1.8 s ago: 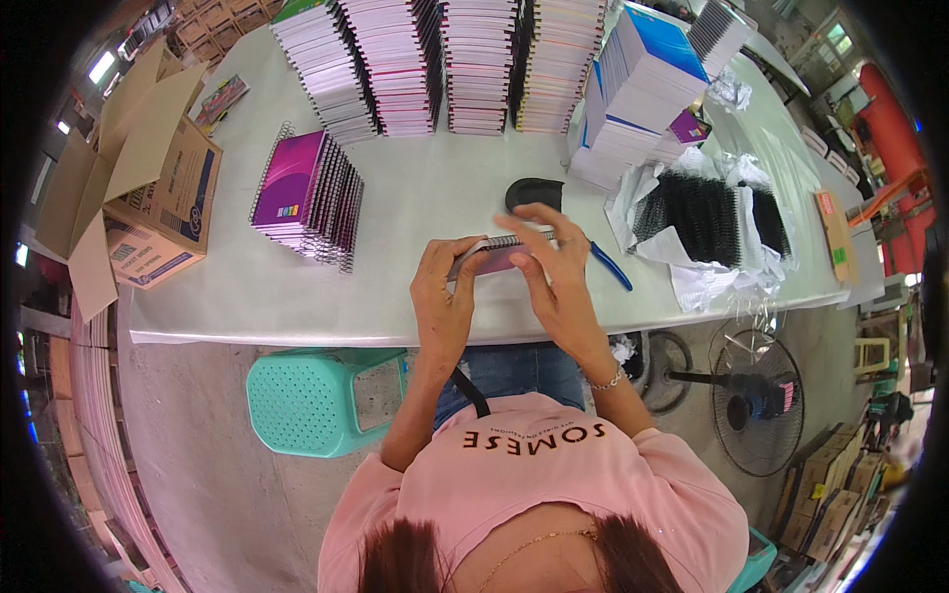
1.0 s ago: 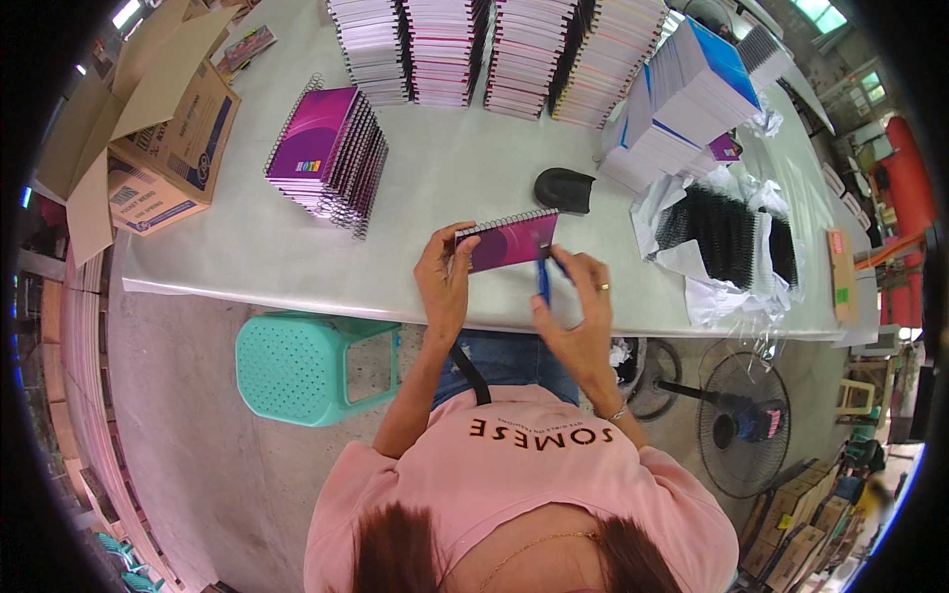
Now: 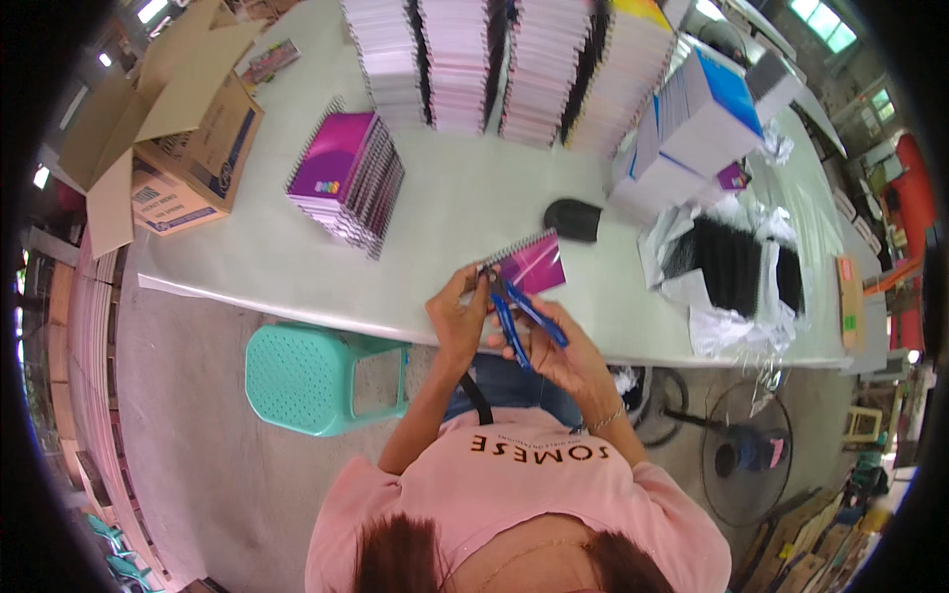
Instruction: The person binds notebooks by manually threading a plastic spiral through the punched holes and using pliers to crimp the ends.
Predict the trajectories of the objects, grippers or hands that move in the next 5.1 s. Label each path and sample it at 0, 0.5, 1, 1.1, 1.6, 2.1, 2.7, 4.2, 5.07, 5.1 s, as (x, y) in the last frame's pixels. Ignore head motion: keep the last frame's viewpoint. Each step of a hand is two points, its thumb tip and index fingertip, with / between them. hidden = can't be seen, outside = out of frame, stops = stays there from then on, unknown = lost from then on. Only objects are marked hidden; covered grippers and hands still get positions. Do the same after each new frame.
purple notebook: (529, 265) (454, 168) (335, 96) (322, 108) (328, 152) (335, 173) (339, 165) hidden hidden hidden
blue-handled pliers: (513, 311) (633, 279) (633, 281) (633, 284) (629, 279) (631, 278) (632, 279) (630, 272) (623, 261) (624, 263)
left hand: (482, 278)/(483, 262) (367, 162)/(367, 150) (337, 38)/(348, 51) (341, 55)/(351, 72) (388, 105)/(377, 106) (397, 122)/(390, 121) (399, 122)/(394, 127) (666, 129)/(688, 103) (816, 318)/(830, 302) (816, 321)/(830, 305)
right hand: (536, 300)/(501, 294) (616, 293)/(634, 265) (613, 297)/(631, 270) (611, 299)/(630, 271) (614, 296)/(630, 268) (617, 294)/(633, 269) (617, 296)/(636, 270) (603, 277)/(624, 259) (597, 264)/(620, 249) (598, 264)/(621, 250)

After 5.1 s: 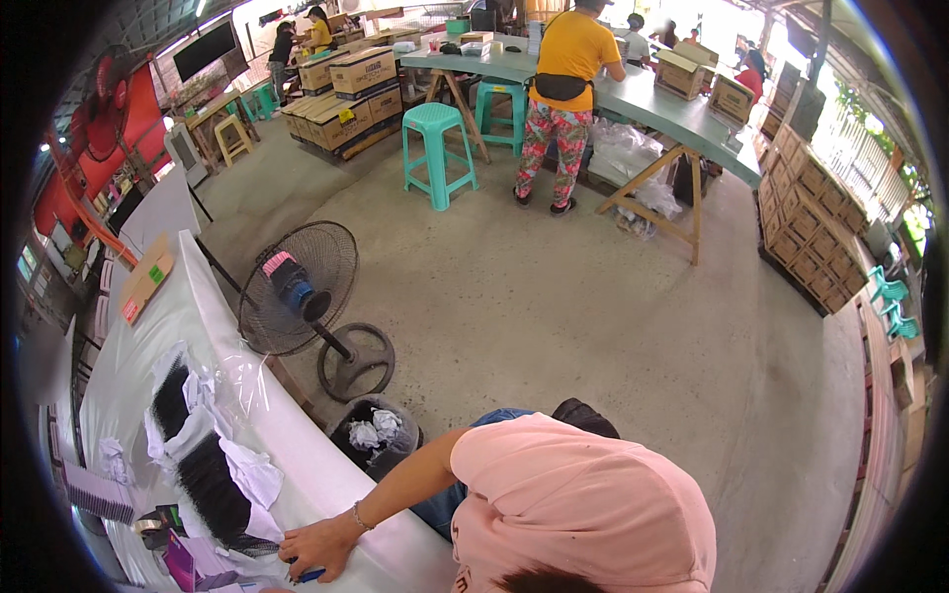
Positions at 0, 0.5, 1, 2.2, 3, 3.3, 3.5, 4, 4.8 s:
purple notebook: (179, 562) (179, 562) (179, 562) (179, 562) (246, 587) outside outside stops
left hand: (164, 493)/(144, 472) (160, 493)/(141, 474) (154, 509)/(135, 492) outside (247, 591)/outside outside outside (367, 591)/outside (373, 592)/outside
right hand: (328, 583)/(302, 578) (328, 584)/(305, 576) (327, 582)/(302, 577) (173, 554)/(174, 555) (251, 556)/(238, 545) (167, 417)/(162, 413) (190, 440)/(180, 437) (173, 411)/(171, 410) (155, 399)/(151, 404)

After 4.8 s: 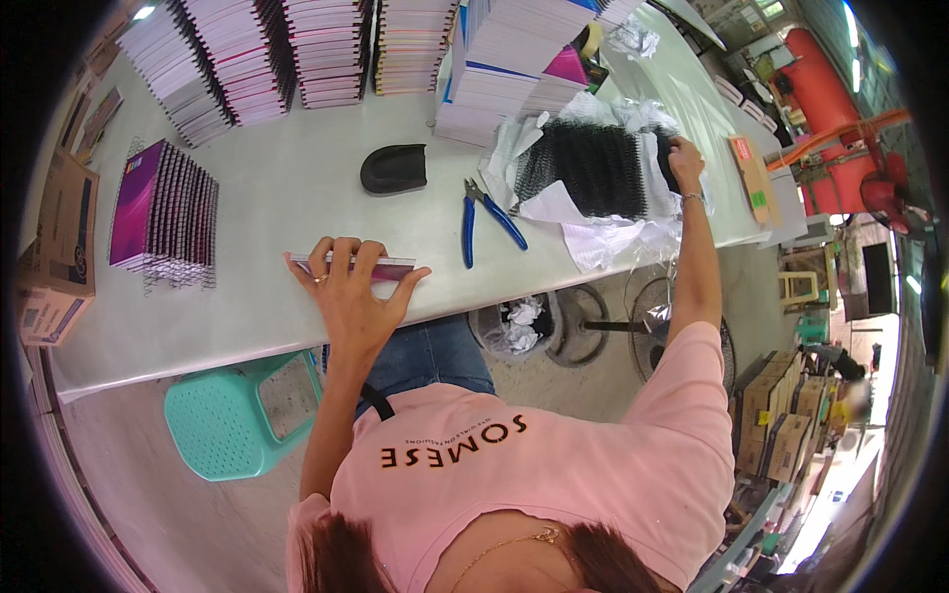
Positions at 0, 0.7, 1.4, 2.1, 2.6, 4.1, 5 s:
purple notebook: (356, 268) (356, 268) (357, 272) (355, 265) (361, 268) (360, 267) (330, 272)
black plastic spiral: hidden (686, 145) (466, 245) (457, 256) (461, 253) (452, 253) (428, 281)
left hand: (411, 269)/(380, 259) (403, 269)/(377, 258) (408, 268)/(380, 262) (404, 266)/(385, 232) (382, 267)/(371, 241) (387, 269)/(346, 249) (357, 280)/(310, 254)
right hand: (680, 144)/(676, 134) (686, 142)/(681, 133) (478, 245)/(469, 226) (440, 261)/(434, 252) (424, 256)/(426, 248) (410, 267)/(407, 246) (403, 213)/(398, 178)

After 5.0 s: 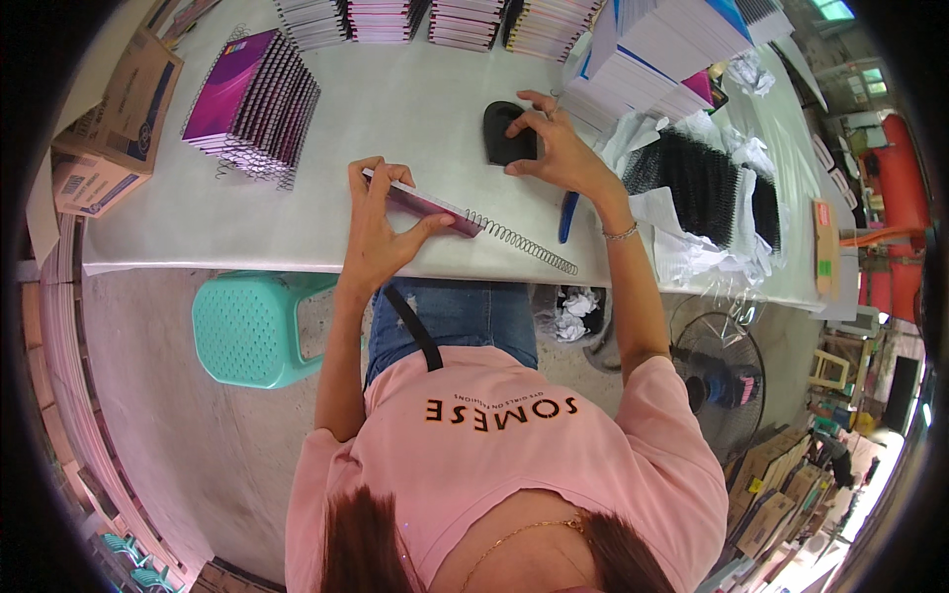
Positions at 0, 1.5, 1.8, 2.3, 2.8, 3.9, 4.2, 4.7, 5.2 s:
purple notebook: (424, 205) (434, 210) (438, 210) (441, 216) (441, 213) (471, 197) (473, 197) (475, 193) (461, 195)
blue-handled pliers: (569, 211) (569, 211) (569, 211) (569, 211) (569, 211) (607, 204) (525, 226) (440, 249) (466, 264)
black rubber pad: (509, 133) (523, 228) (504, 181) (486, 188) (470, 185) (489, 154) stops
black plastic spiral: (520, 242) (521, 243) (500, 230) (487, 234) (471, 222) (486, 185) (481, 178) (477, 173) (467, 170)
left hand: (449, 221)/(407, 181) (465, 228)/(404, 158) (457, 232)/(404, 158) (467, 233)/(411, 157) (457, 235)/(415, 159) (438, 194)/(431, 181) (431, 199)/(425, 183) (417, 206)/(429, 182) (414, 209)/(418, 180)
right hand: (508, 170)/(512, 135) (537, 241)/(519, 222) (516, 229)/(510, 213) (506, 221)/(504, 208) (492, 234)/(484, 212) (587, 210)/(616, 171) (510, 263)/(534, 191) (444, 282)/(444, 222) (477, 273)/(460, 230)

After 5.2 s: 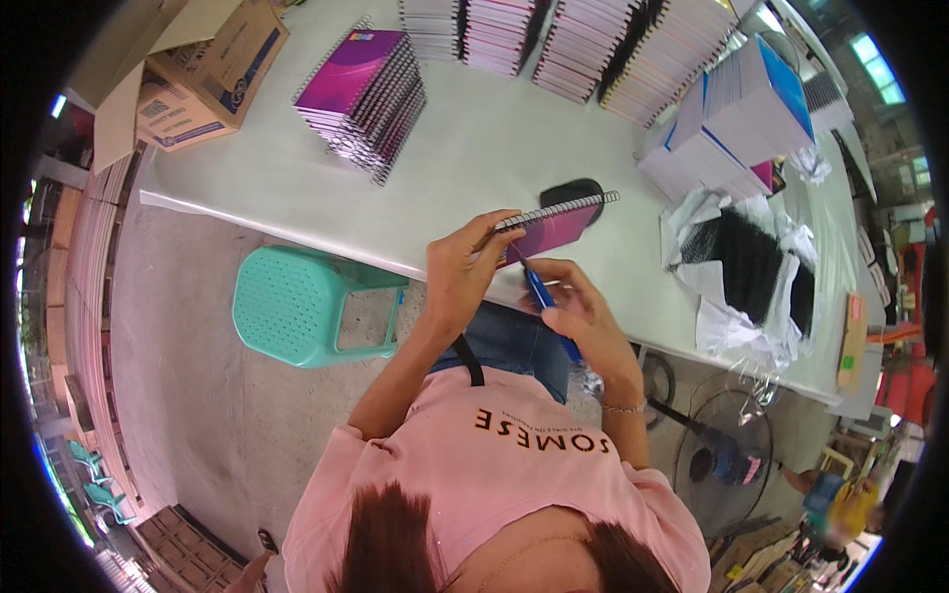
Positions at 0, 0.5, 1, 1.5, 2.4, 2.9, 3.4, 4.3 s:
purple notebook: (546, 231) (338, 52) (356, 65) stops
purple notebook: (764, 173) (764, 173) (764, 173) (764, 173) (650, 293) (515, 224) (492, 231) (482, 231)
blue-handled pliers: (541, 294) (639, 243) (642, 249) (650, 248) stops
black plastic spiral: (556, 211) (310, 26) (333, 48) stops
left hand: (501, 233)/(510, 209) (289, 59)/(283, 59) (305, 78)/(302, 83) (286, 97)/(273, 96) (674, 282)/(691, 264) (507, 216)/(520, 207) (497, 235)/(501, 214) (537, 252)/(507, 225)
right hand: (545, 304)/(536, 263) (625, 258)/(640, 229) (638, 253)/(650, 231) (772, 161)/(781, 175) (687, 306)/(695, 281) (790, 272)/(792, 275) (793, 268)/(793, 271) (732, 246)/(729, 225)

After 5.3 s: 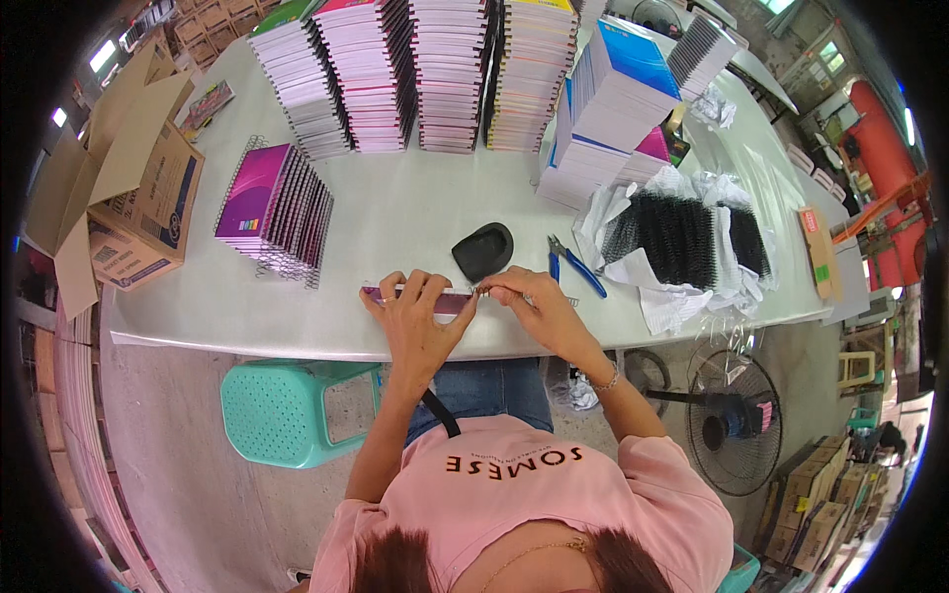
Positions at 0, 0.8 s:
right hand: (490, 295)/(485, 284) (470, 289)/(472, 277)

